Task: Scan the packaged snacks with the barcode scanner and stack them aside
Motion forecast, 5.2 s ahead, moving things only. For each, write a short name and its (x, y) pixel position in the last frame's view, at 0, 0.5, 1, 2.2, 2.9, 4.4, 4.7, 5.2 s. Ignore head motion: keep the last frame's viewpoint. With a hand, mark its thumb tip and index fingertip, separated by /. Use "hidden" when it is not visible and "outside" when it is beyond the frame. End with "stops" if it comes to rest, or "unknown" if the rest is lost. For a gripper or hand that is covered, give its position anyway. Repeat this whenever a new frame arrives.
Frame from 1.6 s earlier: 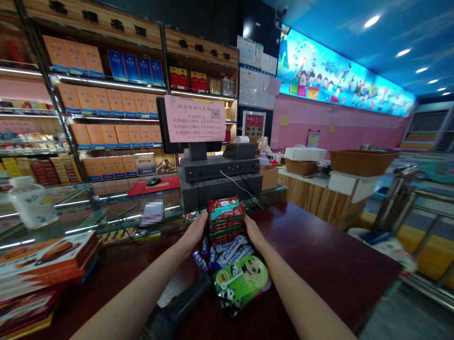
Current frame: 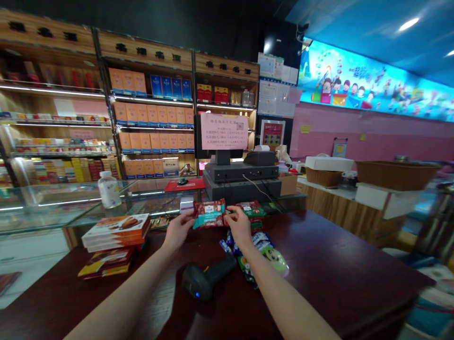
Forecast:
red and teal snack packet: (209, 213) (192, 227) (193, 229) (189, 236) (185, 242) (166, 238) stops
black barcode scanner: (205, 279) (205, 279) (205, 279) (205, 279) (205, 279) (199, 257) stops
left hand: (195, 220)/(195, 212) (177, 234)/(176, 222) unknown
right hand: (227, 216)/(226, 210) (212, 227)/(205, 228) (213, 232)/(207, 228) (205, 228)/(204, 230) (201, 233)/(198, 231) (207, 266)/(194, 242) stops

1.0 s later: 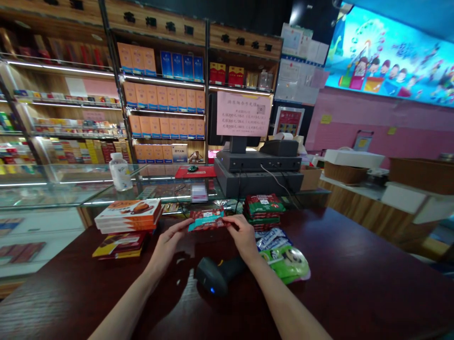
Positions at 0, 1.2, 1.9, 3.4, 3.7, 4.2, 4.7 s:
red and teal snack packet: (207, 220) (203, 227) (198, 233) (178, 227) (178, 227) (179, 227) (184, 227)
black barcode scanner: (218, 274) (218, 274) (218, 274) (211, 247) (210, 245) (210, 248) (209, 274)
right hand: (229, 225)/(222, 221) (220, 220)/(218, 222) (215, 224)/(212, 223) (222, 261)/(209, 234) (220, 259)/(209, 230) (222, 262)/(210, 233) (225, 286)/(206, 258)

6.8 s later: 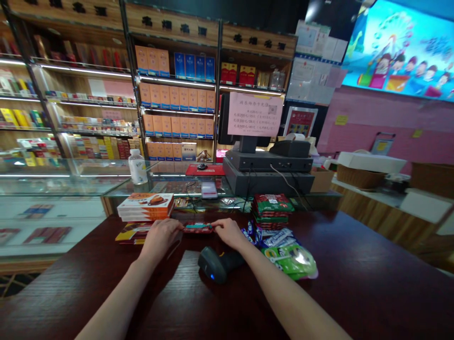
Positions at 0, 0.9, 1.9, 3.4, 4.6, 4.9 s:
red and teal snack packet: (198, 228) (188, 222) stops
red and green snack packet: (274, 203) (274, 203) (274, 203) (273, 202) (252, 208) (233, 210)
left hand: (180, 229)/(183, 230) (169, 235)/(175, 232) (173, 233)/(184, 224) (255, 205)/(257, 199) (240, 215)/(244, 207) (217, 218)/(223, 207)
right hand: (217, 227)/(209, 226) (200, 231)/(198, 222) (217, 228)/(211, 218) (289, 204)/(283, 198) (268, 213)/(263, 203) (255, 221)/(245, 204)

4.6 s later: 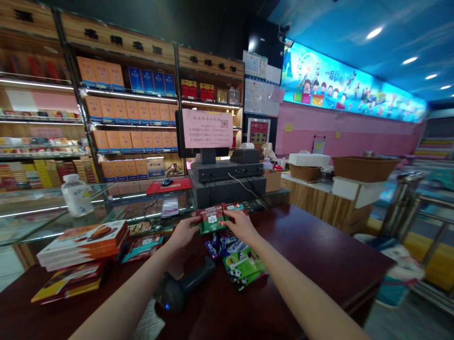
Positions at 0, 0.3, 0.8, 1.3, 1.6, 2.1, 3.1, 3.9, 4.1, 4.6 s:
red and green snack packet: (211, 219) (192, 226) (175, 234) (173, 240) (173, 238) (174, 241) (166, 245) (160, 247) (157, 248) (154, 247)
left hand: (199, 229)/(205, 220) (174, 238)/(182, 224) (148, 252)/(159, 235) (149, 250)/(155, 243) (152, 245)/(153, 251) (155, 244)/(154, 246) (155, 258)/(153, 227) (146, 262)/(148, 236) (143, 263)/(144, 236) (139, 262)/(139, 236)
right hand: (226, 222)/(222, 212) (214, 232)/(204, 217) (202, 241)/(189, 225) (196, 243)/(189, 231) (193, 237)/(193, 238) (191, 235)/(191, 238) (182, 241)/(182, 242) (185, 248)/(183, 233) (192, 253)/(186, 239) (195, 300)/(180, 263)

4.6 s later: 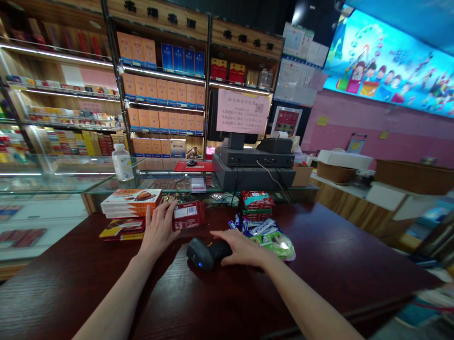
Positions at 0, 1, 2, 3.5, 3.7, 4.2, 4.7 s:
black barcode scanner: (207, 253) (208, 226) (206, 254) (209, 256) stops
left hand: (175, 225)/(176, 203) (170, 224)/(173, 201) (171, 224)/(171, 201) (185, 227)/(182, 200) (176, 217)/(178, 199) (167, 214)/(173, 214) (160, 222)/(167, 219)
right hand: (223, 265)/(211, 233) (219, 235)/(207, 211) (220, 257)/(204, 235) (212, 210)/(210, 212) (212, 209)/(211, 209) (205, 205)/(204, 208) (192, 225)/(192, 212)

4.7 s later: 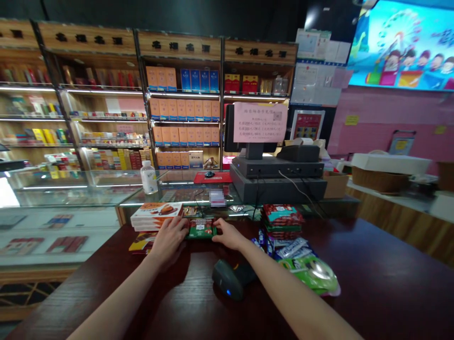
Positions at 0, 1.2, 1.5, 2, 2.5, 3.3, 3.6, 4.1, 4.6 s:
red and teal snack packet: (282, 213) (282, 213) (282, 213) (282, 213) (282, 213) (282, 211) (283, 215) (274, 213) (241, 215)
left hand: (182, 237)/(189, 234) (181, 235)/(183, 234) (186, 233)/(189, 228) (224, 222)/(230, 212) (262, 214)/(264, 206) (269, 212)/(268, 211) (269, 215)/(268, 212) (256, 212)/(256, 209) (224, 214)/(220, 209)
right hand: (213, 241)/(213, 227) (206, 239)/(208, 228) (215, 234)/(211, 223) (249, 222)/(242, 211) (291, 214)/(284, 207) (297, 213)/(294, 210) (299, 217)/(297, 216) (291, 215)/(290, 215) (259, 217)/(259, 211)

